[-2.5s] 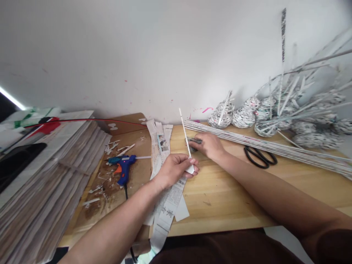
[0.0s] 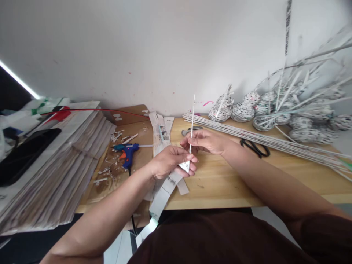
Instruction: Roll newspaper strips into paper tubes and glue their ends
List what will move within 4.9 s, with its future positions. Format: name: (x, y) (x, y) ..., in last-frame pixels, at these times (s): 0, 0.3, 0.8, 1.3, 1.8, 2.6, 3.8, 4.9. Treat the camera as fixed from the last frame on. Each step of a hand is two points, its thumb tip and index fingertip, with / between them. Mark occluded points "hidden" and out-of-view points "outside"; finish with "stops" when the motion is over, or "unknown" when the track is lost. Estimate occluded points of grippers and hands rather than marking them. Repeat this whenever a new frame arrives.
newspaper strip rolled into a thin tube: (191, 144) (189, 148) (190, 149) (168, 150) (183, 143) (183, 139) (185, 131) (178, 124)
left hand: (195, 157)/(196, 162) (194, 161)/(196, 166) (201, 167)/(199, 171) (179, 169)/(183, 174) (196, 170)/(197, 174) (196, 171)/(196, 174) (195, 170)/(196, 174) (194, 165)/(194, 169)
right hand: (188, 142)/(183, 146) (189, 145)/(184, 149) (189, 146)/(187, 150) (178, 165)/(173, 170) (186, 153)/(184, 155) (182, 150)/(183, 154) (184, 149)/(186, 150) unknown

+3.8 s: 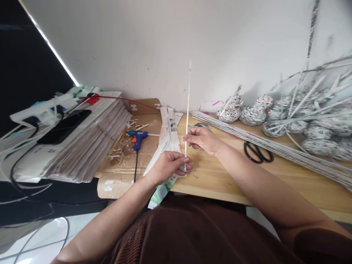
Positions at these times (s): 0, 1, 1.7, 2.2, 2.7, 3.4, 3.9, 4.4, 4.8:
newspaper strip rolled into a thin tube: (188, 123) (182, 117) (187, 112) (188, 113) (188, 111) (189, 108) (188, 105) stops

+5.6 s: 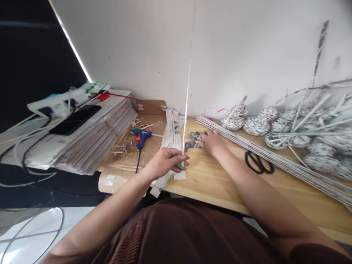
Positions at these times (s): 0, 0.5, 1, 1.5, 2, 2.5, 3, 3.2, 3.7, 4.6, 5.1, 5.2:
newspaper strip rolled into a thin tube: (188, 95) (189, 89) (188, 88) (195, 90) (197, 93) (196, 92) (197, 93) (203, 92) (212, 90) (207, 89) (245, 98) (245, 113)
left hand: (188, 157)/(189, 160) (189, 157)/(189, 160) (188, 157)/(189, 160) (190, 161)/(191, 162) (189, 162)/(190, 162) (189, 163)/(190, 164) (188, 162)/(189, 165) (187, 162)/(189, 164) (186, 164)/(187, 163) (184, 165)/(187, 164) (178, 157)/(177, 155) (174, 153)/(172, 151)
right hand: (197, 139)/(199, 132) (201, 130)/(202, 135) (190, 135)/(185, 135) (184, 144)/(183, 145) (184, 147)/(183, 147) (184, 145)/(188, 146) (184, 149)/(182, 147) (184, 147)/(187, 147) (184, 149)/(185, 147) (184, 151)/(186, 148) (183, 146)/(183, 146) (182, 146)/(182, 146)

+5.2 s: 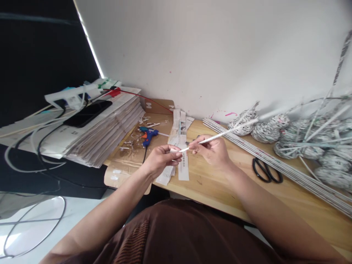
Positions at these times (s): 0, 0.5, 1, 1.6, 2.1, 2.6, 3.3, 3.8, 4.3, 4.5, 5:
newspaper strip rolled into a thin tube: (259, 119) (236, 166) (219, 180) (204, 189) (195, 190) (196, 188) (198, 188) (197, 188) (200, 189) (198, 189) (197, 190)
left hand: (182, 154)/(179, 152) (159, 135)/(160, 136) (134, 127)/(140, 129) (131, 124)/(137, 128) (133, 125)/(141, 130) (135, 125)/(143, 131) (137, 124)/(144, 130) (132, 123)/(140, 129) (133, 123)/(141, 129) (134, 122)/(142, 129) (132, 119)/(142, 128)
right hand: (190, 147)/(190, 147) (173, 168)/(169, 165) (184, 158)/(183, 161) (174, 164)/(175, 173) (166, 159)/(165, 171) (162, 154)/(164, 164) (160, 145)/(160, 159) (168, 151)/(166, 166) (167, 156)/(167, 167) (165, 152)/(163, 162) (165, 152)/(165, 164)

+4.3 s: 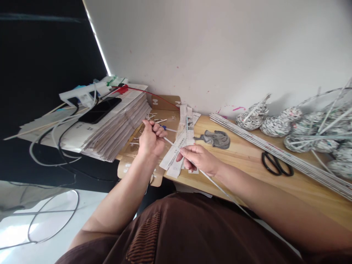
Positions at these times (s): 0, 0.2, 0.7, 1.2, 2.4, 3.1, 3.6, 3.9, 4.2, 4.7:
newspaper strip rolled into a thin tube: (212, 180) (210, 180) (209, 182) (214, 182) (211, 173) (211, 175) (207, 169) (205, 167) (206, 167) (205, 164)
left hand: (144, 119)/(152, 124) (145, 118)/(154, 124) (144, 114)/(154, 123) (141, 113)/(150, 121) (133, 112)/(143, 120) (132, 114)/(141, 121) (131, 113)/(140, 122) (134, 112)/(141, 122) stops
right hand: (179, 149)/(178, 160) (177, 145)/(174, 156) (177, 146)/(176, 157) (180, 152)/(181, 162) (199, 165)/(200, 172) (202, 165)/(203, 176) (200, 169)/(203, 172) (202, 167)/(202, 171) (203, 166)/(203, 170) (204, 166)/(206, 176)

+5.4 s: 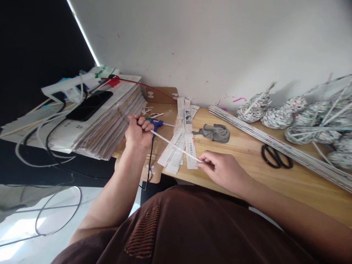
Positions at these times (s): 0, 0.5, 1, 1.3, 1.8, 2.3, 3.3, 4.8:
newspaper strip rolled into a thin tube: (202, 163) (205, 170) (208, 170) (213, 173) (215, 168) (214, 176) (212, 171) (211, 178)
left hand: (129, 110)/(136, 118) (131, 113)/(138, 118) (134, 113)/(142, 118) (138, 114)/(146, 118) (138, 113)/(148, 119) (139, 111)/(149, 119) (135, 113)/(145, 120) (148, 116)/(157, 119)
right hand: (198, 164)/(199, 164) (195, 157)/(193, 169) (189, 157)/(192, 165) (189, 154)/(190, 162) (188, 154)/(193, 160) (187, 150)/(191, 163) (192, 153)/(193, 164) (171, 141)/(176, 151)

